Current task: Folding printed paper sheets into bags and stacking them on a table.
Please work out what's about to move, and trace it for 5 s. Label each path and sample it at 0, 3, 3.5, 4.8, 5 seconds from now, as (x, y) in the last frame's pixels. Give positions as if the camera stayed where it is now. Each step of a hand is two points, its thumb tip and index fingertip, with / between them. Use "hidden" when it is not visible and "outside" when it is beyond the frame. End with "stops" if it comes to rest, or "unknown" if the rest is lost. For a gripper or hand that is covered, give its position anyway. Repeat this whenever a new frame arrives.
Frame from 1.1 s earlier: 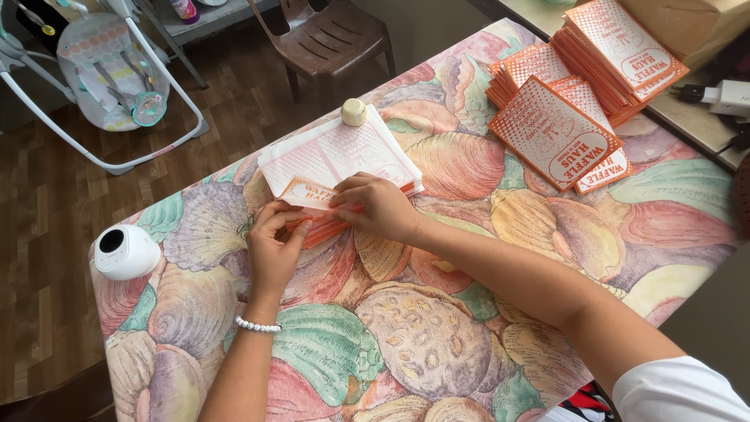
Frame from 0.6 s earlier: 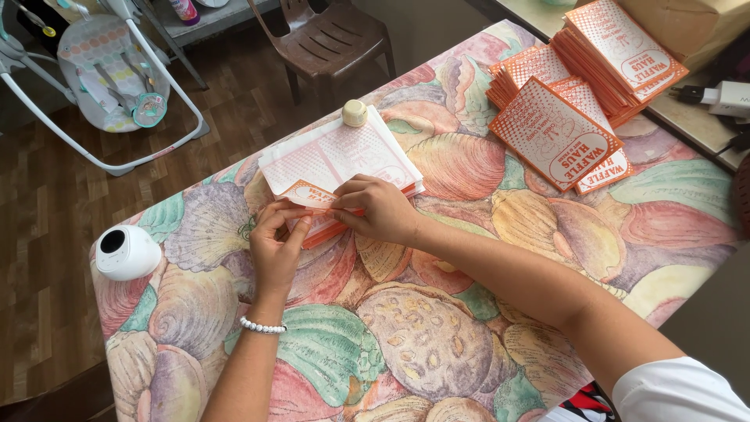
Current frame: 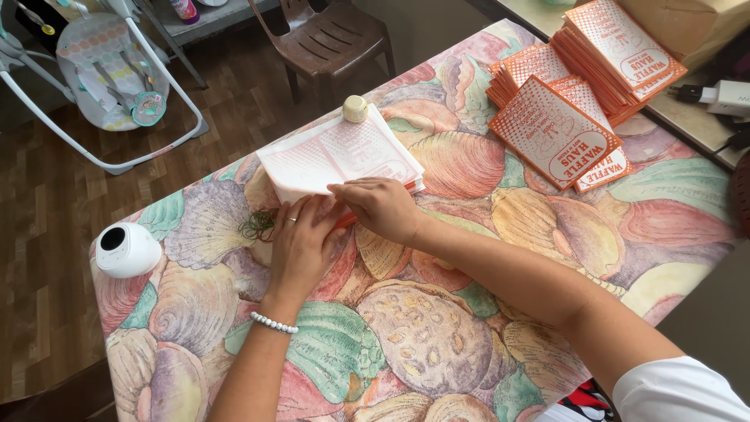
orange and white Waffle Haus paper sheet: (337, 158) (342, 193) (449, 198) (479, 217) (476, 206)
left hand: (346, 227)/(340, 204) (294, 189)/(287, 191) (394, 195)/(396, 187) (419, 222)/(413, 217) (417, 217)/(415, 214)
right hand: (344, 197)/(328, 188) (613, 78)/(657, 12) (511, 202)/(520, 179) (535, 208)/(544, 192) (528, 223)/(560, 159)

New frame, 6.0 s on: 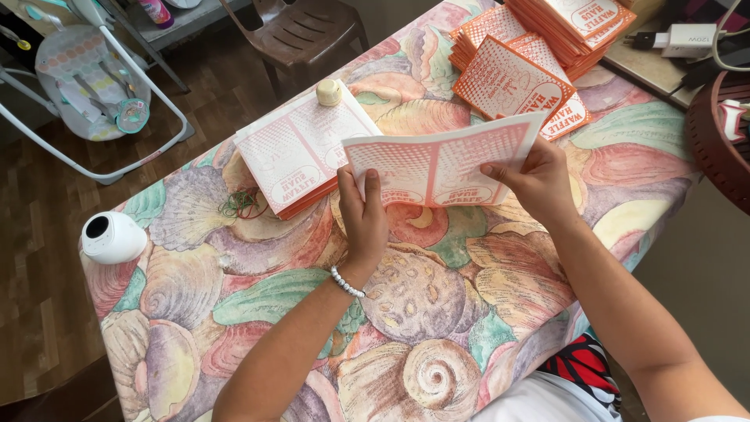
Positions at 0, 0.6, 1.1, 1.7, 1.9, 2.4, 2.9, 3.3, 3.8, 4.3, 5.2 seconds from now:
orange and white Waffle Haus paper sheet: (435, 165) (440, 160) (442, 162) (443, 162) (443, 161) (436, 162) (422, 161) (433, 273) (430, 260) stops
left hand: (367, 174)/(373, 177) (367, 174)/(374, 176) (371, 176)/(383, 180) (373, 180)/(385, 186) (373, 179)/(385, 186) (376, 179)/(381, 187) (372, 186)/(379, 193) (348, 263)/(347, 243) (354, 234)/(360, 228) (352, 229)/(358, 232) (356, 229)/(351, 244)
right hand: (481, 172)/(494, 150) (486, 167)/(499, 147) (488, 164)/(498, 151) (487, 163)/(495, 148) (489, 163)/(499, 142) (418, 142)/(425, 99) (418, 115)/(426, 124) (400, 208)/(400, 211) (400, 216)/(392, 214) (417, 212)/(395, 217) (416, 226)/(393, 222)

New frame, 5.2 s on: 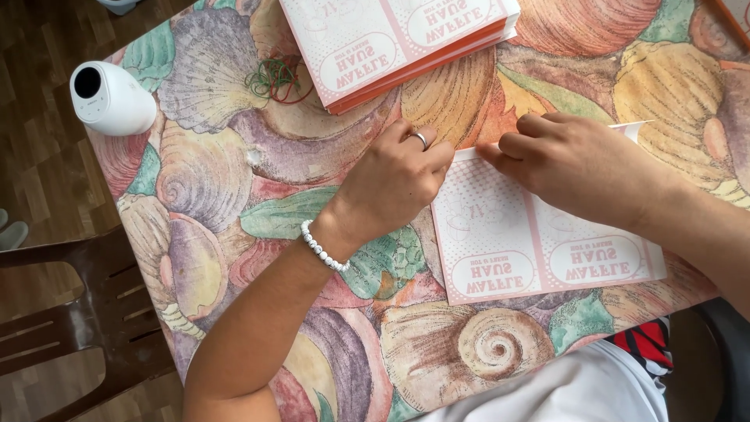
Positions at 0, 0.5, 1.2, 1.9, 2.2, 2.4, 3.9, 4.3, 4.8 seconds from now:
left hand: (440, 154)/(426, 174) (441, 160)/(434, 162) (458, 191)/(477, 153) (466, 179)/(506, 142) (475, 191)/(503, 149) (495, 184)/(511, 149) (506, 176)/(534, 146) (445, 187)/(466, 156) (516, 177)/(490, 144)
right hand: (522, 161)/(489, 148) (517, 164)/(464, 150) (539, 149)/(539, 159) (572, 149)/(547, 142) (575, 147)/(537, 140) (597, 144)/(579, 141) (574, 161)/(565, 152) (585, 152)/(564, 144) (628, 138)/(609, 135)

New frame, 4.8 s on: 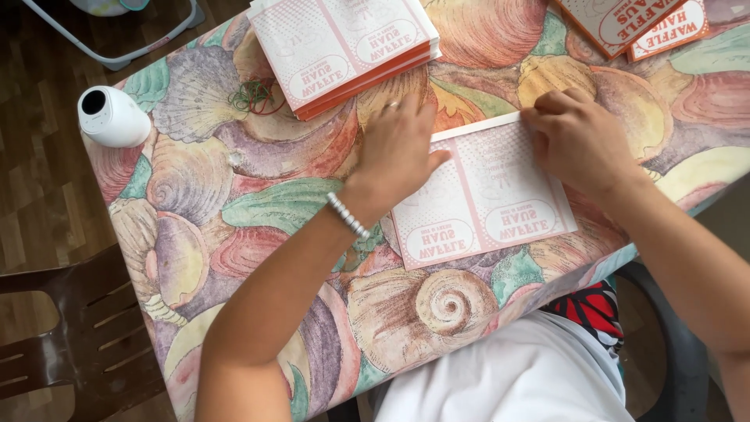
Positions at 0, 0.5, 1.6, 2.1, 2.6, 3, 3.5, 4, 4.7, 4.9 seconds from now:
orange and white Waffle Haus paper sheet: (466, 190) (479, 184) (492, 100) (467, 198) stops
left hand: (453, 158)/(430, 134) (486, 146)/(476, 133) (448, 132)/(443, 145) (393, 170)/(379, 147) (403, 188)/(382, 151) (404, 187)/(378, 137) (405, 187)/(380, 133) (405, 187)/(383, 156) (404, 188)/(384, 148) (404, 186)/(385, 149)
right hand: (531, 122)/(519, 123) (595, 67)/(586, 64) (415, 43)/(411, 53) (391, 131)/(387, 130) (387, 136)/(385, 136) (400, 143)/(400, 141) (431, 141)/(405, 143) (398, 144)/(396, 137) (414, 147)/(407, 149) (430, 157)/(415, 149)

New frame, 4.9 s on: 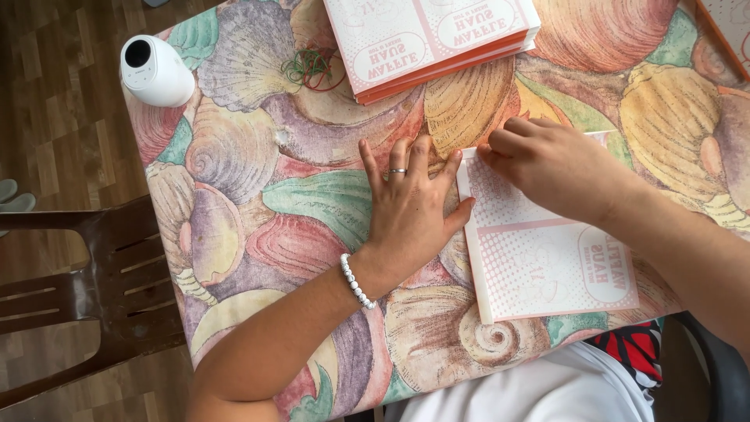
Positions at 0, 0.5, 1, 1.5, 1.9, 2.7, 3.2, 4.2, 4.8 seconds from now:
orange and white Waffle Haus paper sheet: (544, 223) (542, 225) (544, 224) (546, 223) (547, 222) (548, 225) (546, 222) (598, 106) (570, 156)
left hand: (472, 199)/(457, 152) (475, 201)/(456, 147) (475, 198)/(485, 147) (478, 203)/(487, 147) (478, 190)/(497, 143) (487, 178)/(513, 142) (484, 171)/(497, 151) (506, 136)/(513, 118) (479, 102)/(471, 93)
right hand: (504, 167)/(488, 155) (508, 162)/(484, 150) (544, 151)/(515, 146) (561, 154)/(519, 138) (564, 152)/(532, 141) (623, 149)/(596, 143) (586, 154)/(565, 151) (634, 109)/(638, 80) (651, 131)/(639, 129)

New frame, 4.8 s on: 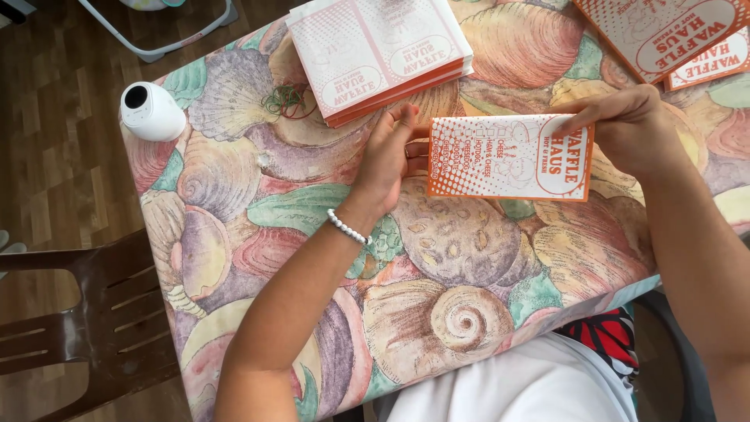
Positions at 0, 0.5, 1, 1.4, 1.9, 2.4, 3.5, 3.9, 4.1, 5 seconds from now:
orange and white Waffle Haus paper sheet: (510, 157) (510, 144) (505, 176) (501, 128) (497, 145) (484, 152) (479, 163) (489, 157) (516, 190) (464, 120)
left hand: (425, 116)/(422, 111) (448, 131)/(444, 117) (461, 130)/(452, 90) (461, 143)/(433, 91) (447, 133)/(443, 117) (441, 127)/(435, 119) (441, 151)/(430, 136) (453, 155)/(446, 145) (466, 161)/(461, 160) (416, 130)/(411, 123)
right hand: (575, 133)/(562, 131) (549, 141)/(560, 65) (548, 157)/(552, 63) (499, 126)/(511, 79) (506, 130)/(516, 115) (513, 137)/(541, 75) (550, 141)/(566, 119) (576, 130)/(579, 137) (587, 125)/(587, 122) (441, 151)/(451, 154)

